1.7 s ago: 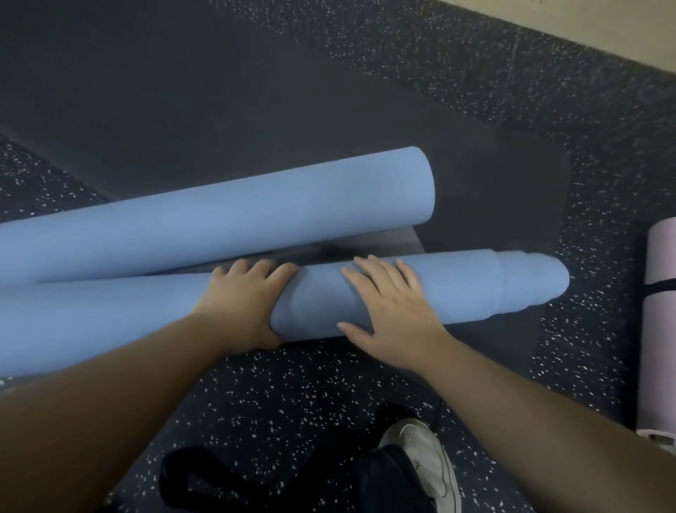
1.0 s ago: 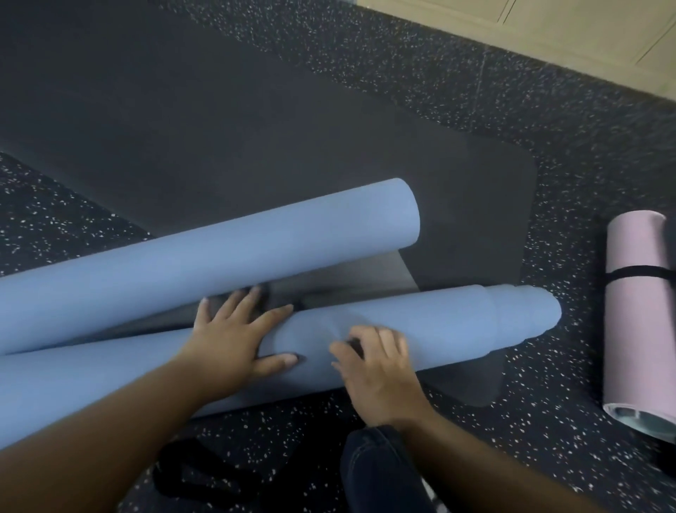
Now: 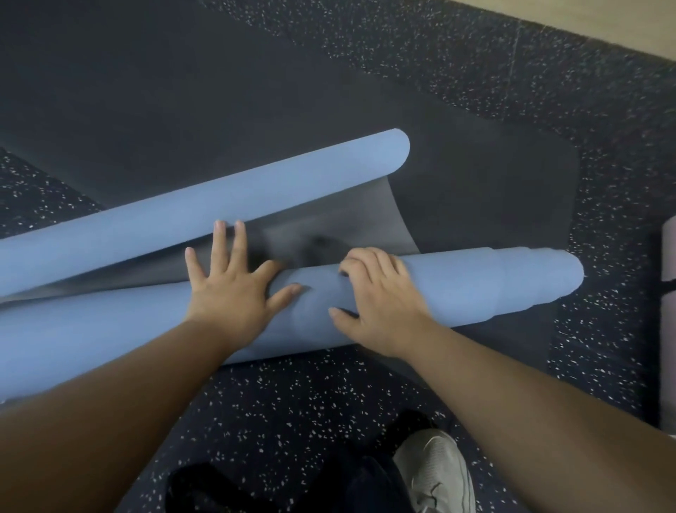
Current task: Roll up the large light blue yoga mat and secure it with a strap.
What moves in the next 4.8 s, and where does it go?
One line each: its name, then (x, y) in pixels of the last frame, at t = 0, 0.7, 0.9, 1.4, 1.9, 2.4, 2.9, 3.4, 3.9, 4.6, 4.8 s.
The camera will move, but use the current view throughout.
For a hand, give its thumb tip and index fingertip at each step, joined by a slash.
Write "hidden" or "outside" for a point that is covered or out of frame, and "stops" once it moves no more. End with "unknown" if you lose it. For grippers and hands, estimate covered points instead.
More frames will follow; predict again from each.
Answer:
large light blue yoga mat: (285, 307) (286, 280) (285, 274) (291, 312) (298, 338) (285, 301) (289, 293) (283, 283) (290, 281) (283, 261) (288, 257)
left hand: (299, 280)/(281, 264) (313, 300)/(264, 240) (302, 316)/(266, 234) (296, 355)/(276, 274) (311, 373)/(284, 302) (281, 287)/(267, 260) (277, 259)/(296, 229) (282, 256)/(270, 235) (295, 235)/(302, 191) (267, 218)/(283, 197) (269, 223)/(286, 204)
right hand: (330, 305)/(343, 270) (337, 316)/(331, 227) (340, 308)/(329, 224) (345, 345)/(338, 265) (342, 369)/(335, 266) (328, 272)/(344, 261) (344, 313)/(348, 289) (339, 315)/(348, 271) (344, 301)/(351, 265) (366, 286)/(363, 243) (375, 307)/(376, 267)

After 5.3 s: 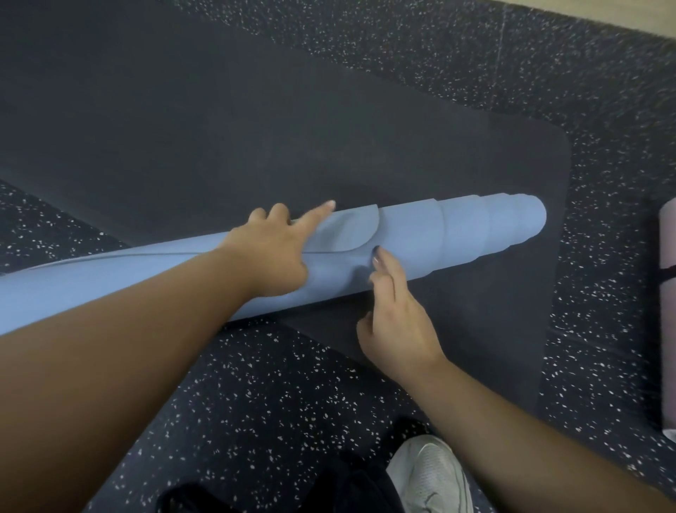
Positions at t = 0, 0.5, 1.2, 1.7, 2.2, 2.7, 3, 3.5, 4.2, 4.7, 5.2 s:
large light blue yoga mat: (269, 267) (291, 265) (316, 264) (323, 236) hidden hidden hidden hidden hidden hidden hidden
left hand: (296, 256)/(326, 202) (360, 272)/(367, 193) (388, 295)/(398, 198) (387, 263)/(400, 165) unknown
right hand: (373, 321)/(367, 281) (394, 298)/(379, 260) (432, 292)/(425, 239) (434, 260)/(430, 210) unknown

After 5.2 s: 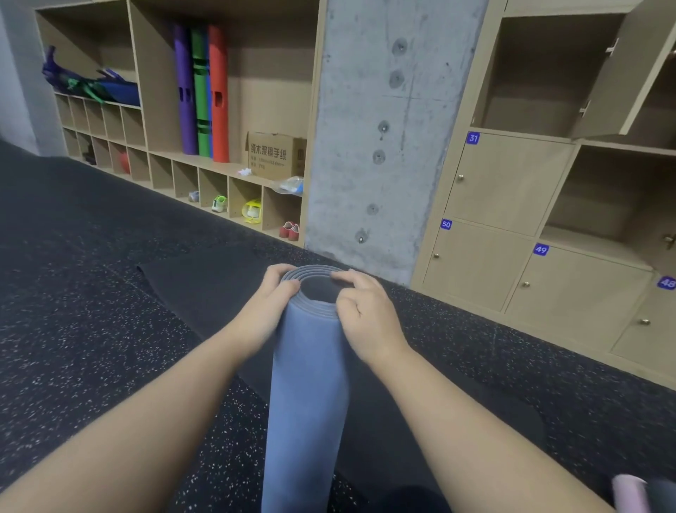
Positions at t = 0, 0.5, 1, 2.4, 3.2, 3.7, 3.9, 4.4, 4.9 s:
large light blue yoga mat: (308, 393) (314, 400) (334, 411) (355, 369) (314, 405) (300, 427) (298, 434) (318, 412) (332, 405)
black elastic strap: hidden hidden hidden hidden outside outside outside outside (390, 406)
left hand: (301, 279)/(302, 270) (300, 275)/(307, 270) (307, 325)/(327, 309) (342, 383)/(319, 365) (256, 416)/(263, 380) (238, 446)/(240, 406) (231, 464)/(233, 421) (252, 421)/(268, 380) (287, 342)/(320, 312)
right hand: (344, 297)/(330, 312) (302, 295)/(311, 280) (345, 324)/(336, 291) (370, 400)/(359, 397) outside/(307, 491) outside outside outside (411, 427)/(412, 396)

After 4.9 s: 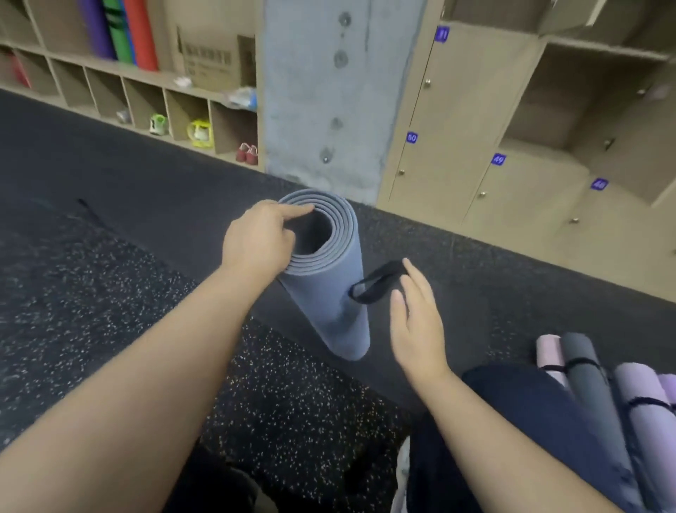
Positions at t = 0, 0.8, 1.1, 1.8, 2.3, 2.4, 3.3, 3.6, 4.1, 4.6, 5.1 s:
large light blue yoga mat: (327, 283) (343, 291) (357, 279) (356, 272) (364, 274) (364, 275) (372, 274) (370, 268) (344, 257) (337, 262) (335, 253)
black elastic strap: (378, 281) (410, 188) (358, 189) (343, 178) (354, 177) (357, 177) (395, 194) (384, 202) (346, 202) (314, 226) (322, 240)
left hand: (280, 231)/(309, 202) (316, 182)/(318, 152) (321, 185)/(348, 164) (324, 174)/(338, 157) (322, 172)/(351, 169) (335, 169)/(360, 158) (350, 169)/(365, 149) (350, 168)/(358, 151) (328, 172)/(328, 142) (265, 201)/(296, 164) (270, 184)/(299, 166)
right hand: (397, 294)/(396, 272) (447, 178)/(426, 169) (382, 160)/(384, 182) (361, 176)/(365, 155) (382, 174)/(376, 175) (388, 168)/(383, 174) (430, 204)/(432, 182) (394, 237)/(402, 171) (338, 226)/(341, 187) (340, 223)/(354, 194) (342, 235)/(349, 205)

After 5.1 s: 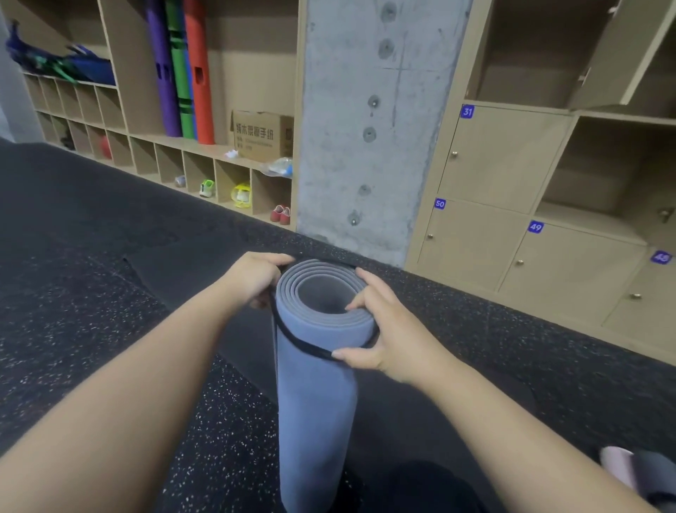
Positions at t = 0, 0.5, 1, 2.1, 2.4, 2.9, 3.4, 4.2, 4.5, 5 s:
large light blue yoga mat: (317, 389) (336, 383) (317, 393) (335, 401) (350, 396) stops
black elastic strap: (317, 349) (330, 333) (317, 339) (340, 343) (342, 339) (336, 341) (344, 348) (356, 343) (354, 347) (350, 388)
left hand: (268, 283)/(300, 263) (286, 271)/(286, 306) (294, 340)/(282, 342) (308, 331)/(297, 337) (310, 327)/(300, 334) (326, 337)/(318, 347) (333, 333)/(318, 343) (329, 334)/(311, 344) (324, 337)/(309, 349) (322, 378)/(308, 388)
right hand: (332, 356)/(343, 319) (350, 342)/(363, 312) (327, 330)/(365, 261) (363, 312)/(396, 308) (365, 328)/(387, 324) (338, 346)/(345, 346) (356, 343)/(370, 352) (384, 342)/(402, 342) (382, 347)/(401, 357) (378, 385)/(393, 387)

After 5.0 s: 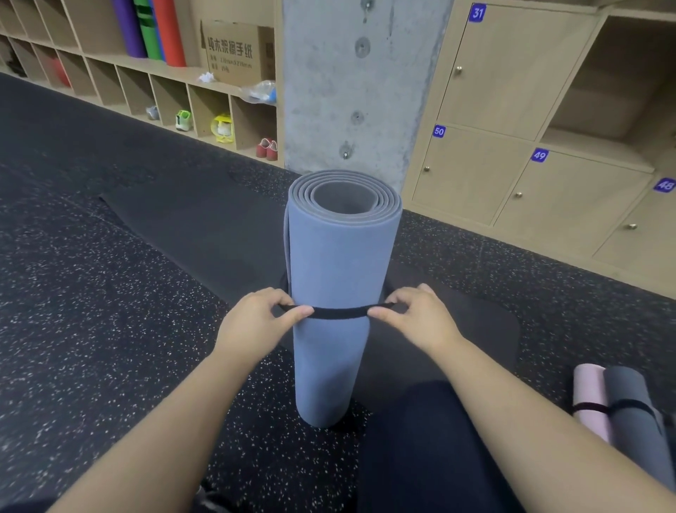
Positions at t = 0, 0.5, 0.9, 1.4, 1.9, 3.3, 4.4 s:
large light blue yoga mat: (336, 304) (336, 304) (336, 304) (351, 264) (474, 306) (613, 509) (582, 478)
black elastic strap: (338, 313) (334, 337) (335, 340) (359, 320) (461, 341) outside outside
left hand: (308, 304)/(295, 314) (302, 329)/(297, 331) (303, 322)/(297, 326) (354, 297)/(332, 236) (465, 355)/(472, 288) outside/(596, 491) (523, 489)/(530, 450)
right hand: (367, 310)/(383, 312) (364, 329)/(383, 328) (360, 332)/(373, 324) (372, 284)/(435, 217) (550, 313)/(616, 293) outside (526, 487)/(567, 448)

